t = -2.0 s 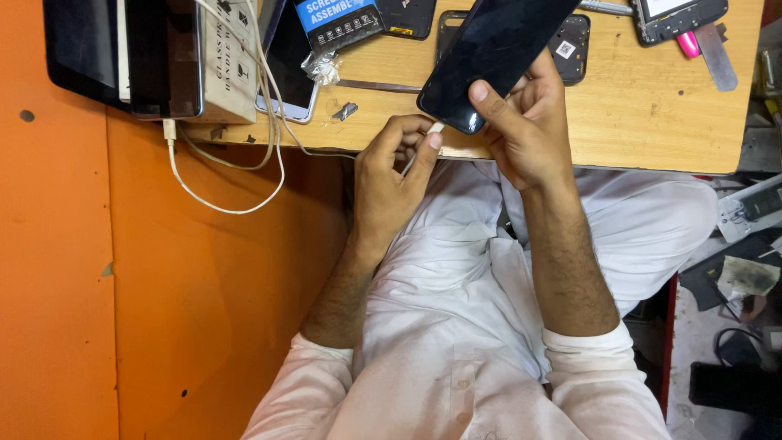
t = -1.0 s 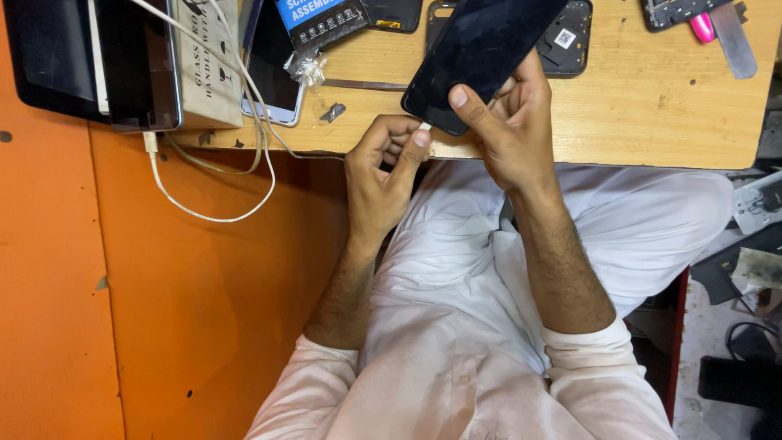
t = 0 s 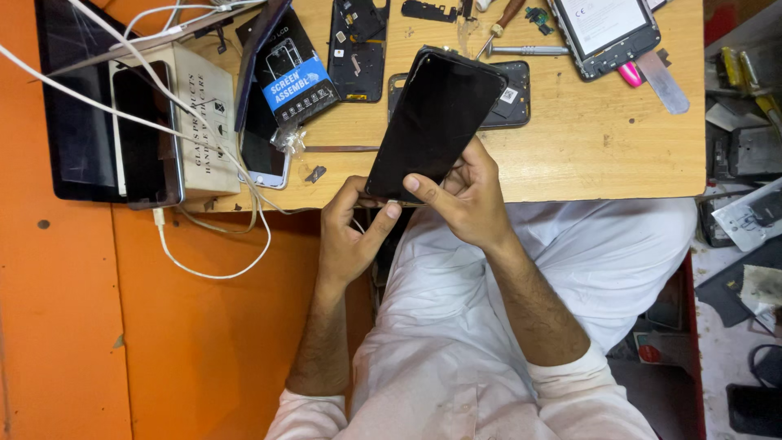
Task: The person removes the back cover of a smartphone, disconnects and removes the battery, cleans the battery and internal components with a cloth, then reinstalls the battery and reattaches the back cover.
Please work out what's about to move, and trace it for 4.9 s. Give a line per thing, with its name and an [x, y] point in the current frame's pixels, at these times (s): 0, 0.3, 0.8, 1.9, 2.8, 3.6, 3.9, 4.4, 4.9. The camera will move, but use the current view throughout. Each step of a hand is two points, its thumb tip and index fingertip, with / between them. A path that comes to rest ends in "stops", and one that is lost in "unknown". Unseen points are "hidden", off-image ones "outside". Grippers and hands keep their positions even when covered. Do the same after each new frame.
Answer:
black smartphone: [435, 127] [436, 124] [426, 135] [409, 117] [410, 121] stops
white charging cable: [359, 226] [357, 225] [398, 250] stops
left hand: [397, 204]/[389, 191] [396, 204]/[387, 194] [432, 116]/[435, 85] [416, 85]/[422, 66] [420, 87]/[422, 75] stops
right hand: [411, 180]/[422, 136] [413, 177]/[423, 133] [411, 187]/[416, 130] [442, 139]/[432, 134] [448, 128]/[446, 126] [448, 129]/[448, 130] stops

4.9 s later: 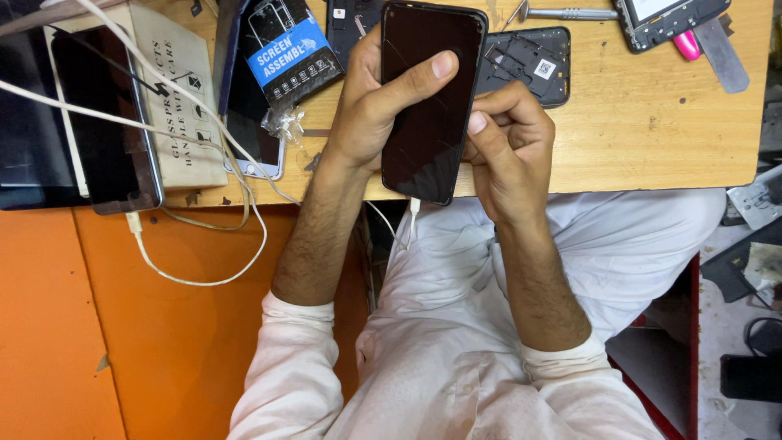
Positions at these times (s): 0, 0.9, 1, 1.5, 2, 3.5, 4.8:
black smartphone: [431, 103] [436, 100] [438, 101] [438, 97] [438, 102] [415, 86] [427, 97]
left hand: [442, 64]/[445, 45] [442, 58]/[446, 37] [443, 59]/[446, 43] [445, 56]/[446, 36] [445, 60]/[447, 44] [418, 37]/[419, 9] [403, 3]/[397, 22]
right hand: [476, 115]/[478, 116] [475, 115]/[473, 115] [477, 114]/[474, 114] [478, 113]/[478, 115] [477, 98]/[479, 101] [420, 144]/[434, 112] [428, 148]/[442, 119]

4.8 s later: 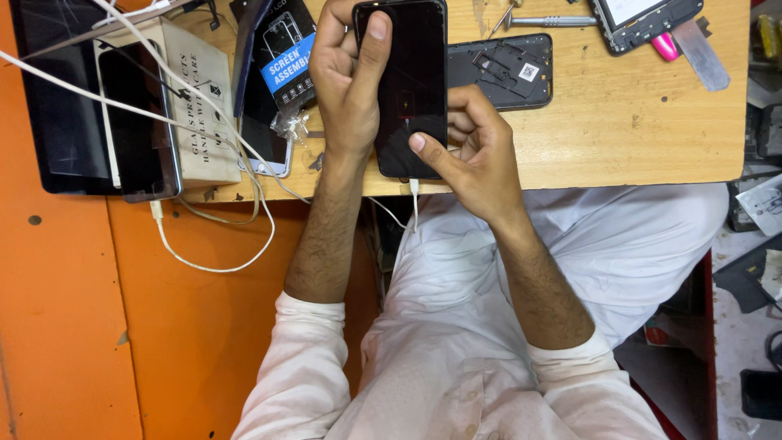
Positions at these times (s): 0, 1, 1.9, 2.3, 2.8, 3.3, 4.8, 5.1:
black smartphone: [406, 89] [395, 105] [287, 97] [285, 94] [284, 83] [269, 97] stops
metal tweezers: [315, 134] [315, 134] [315, 134] [315, 134] [315, 134] [343, 137] [748, 92] [711, 79]
left hand: [384, 12]/[382, 28] [387, 80]/[365, 14] [278, 60]/[259, 24] [280, 55]/[262, 28] [277, 56]/[241, 32] [359, 169]/[348, 147] [371, 190]/[385, 178] [377, 195]/[383, 177]
right hand: [414, 139]/[426, 112] [407, 154]/[415, 126] [423, 135]/[416, 118] [421, 136]/[413, 118] [418, 133]/[413, 117] [381, 129]/[383, 123] [768, 108]/[778, 109] [730, 111]/[751, 108]

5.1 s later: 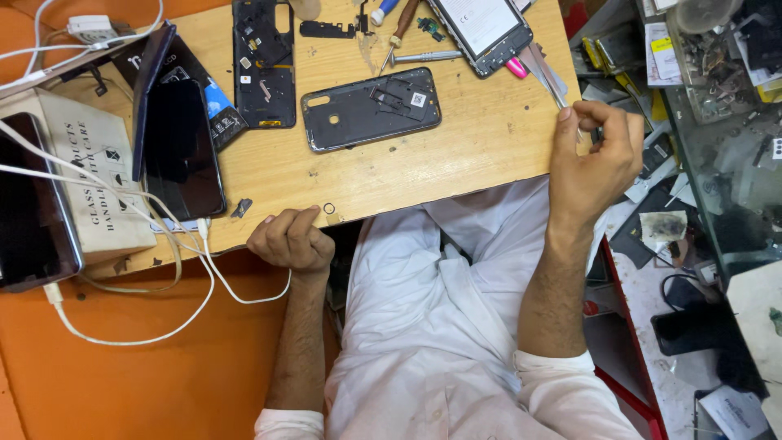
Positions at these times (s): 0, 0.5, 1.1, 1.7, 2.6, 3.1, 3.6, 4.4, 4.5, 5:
opened phone with exposed circuit board: [479, 21] [464, 9] [511, 22] [413, 182] [424, 172] stops
white-labelled phone battery: [479, 18] [467, 8] [519, 21] [426, 176] [443, 172] [441, 178] [435, 170] stops
metal tweezers: [551, 83] hidden hidden [485, 87] stops
flat metal pry tool: [541, 68] [541, 68] [541, 68] [541, 68] [541, 68] [541, 68] [541, 68] [522, 65] [528, 70] [534, 65]
left hand: [312, 226]/[314, 209] [309, 222]/[317, 207] [308, 220]/[315, 206] [362, 214]/[350, 191] [393, 208]/[374, 173] stops
right hand: [571, 105]/[582, 100] [455, 42]/outside [507, 75]/[519, 16] [443, 210]/[419, 179] [403, 151]/[387, 148] [397, 162]/[377, 148] [526, 61]/[536, 46] [526, 58]/[539, 52] [544, 79]/[553, 69] [550, 78]/[564, 53]

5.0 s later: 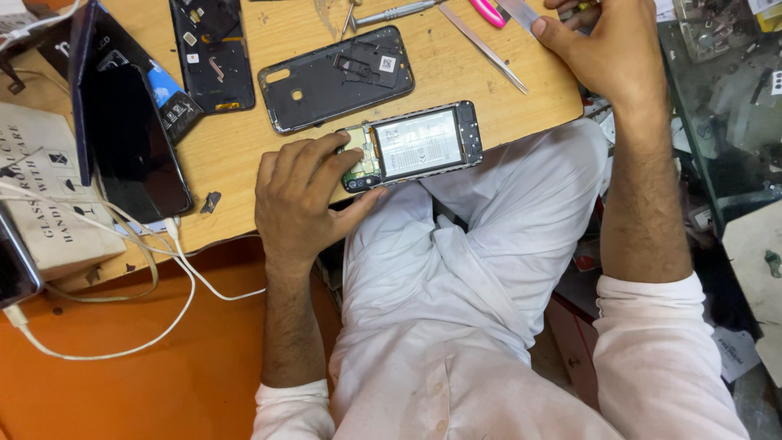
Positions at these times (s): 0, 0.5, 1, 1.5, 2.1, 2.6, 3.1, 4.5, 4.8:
opened phone with exposed circuit board: [409, 145] [406, 148] [403, 156] [400, 155] [398, 156] [398, 157] [390, 158] [397, 160] [398, 161]
white-labelled phone battery: [419, 143] [416, 146] [413, 151] [412, 151] [411, 153] [410, 155] stops
flat metal pry tool: [522, 13] [612, 25] [489, 73] [476, 81] [487, 101] [477, 121] [410, 126] [483, 185] [479, 186]
left hand: [381, 191]/[353, 156] [382, 196]/[351, 158] [382, 205]/[349, 163] [377, 206]/[349, 167] [376, 206]/[348, 171] [377, 208]/[349, 173] [375, 209]/[350, 176] [377, 210]/[349, 145] [378, 211]/[348, 146]
right hand: [542, 27]/outside [617, 28]/outside [463, 111]/[475, 87] [442, 105]/[458, 83] [442, 112]/[452, 91] [430, 130]/[429, 123] [408, 135]/[413, 129] [442, 188]/[443, 180] [438, 192]/[440, 184]

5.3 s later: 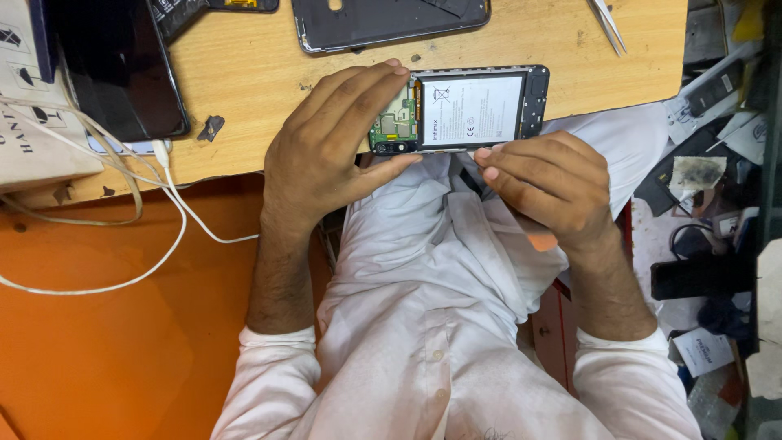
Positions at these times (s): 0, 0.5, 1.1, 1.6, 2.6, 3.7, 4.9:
opened phone with exposed circuit board: [457, 110] [458, 111] [459, 110] [462, 108] [465, 98] [468, 94] [462, 101]
white-labelled phone battery: [472, 110] [472, 111] [474, 110] [476, 105] [486, 95] [489, 91] [489, 36]
flat metal pry tool: [520, 214] [495, 221] [464, 205] [460, 199] [460, 189] [479, 192] [470, 174]
left hand: [416, 164]/[402, 71] [415, 167]/[405, 75] [414, 168]/[405, 78] [430, 172]/[415, 74] [442, 149]/[431, 78] [444, 141]/[419, 83] [469, 56]/[429, 44]
right hand: [487, 190]/[490, 177] [475, 172]/[484, 185] [457, 171]/[466, 185] [452, 165]/[461, 171] [451, 161]/[460, 169] [470, 164]/[473, 163] [477, 137]/[460, 108]

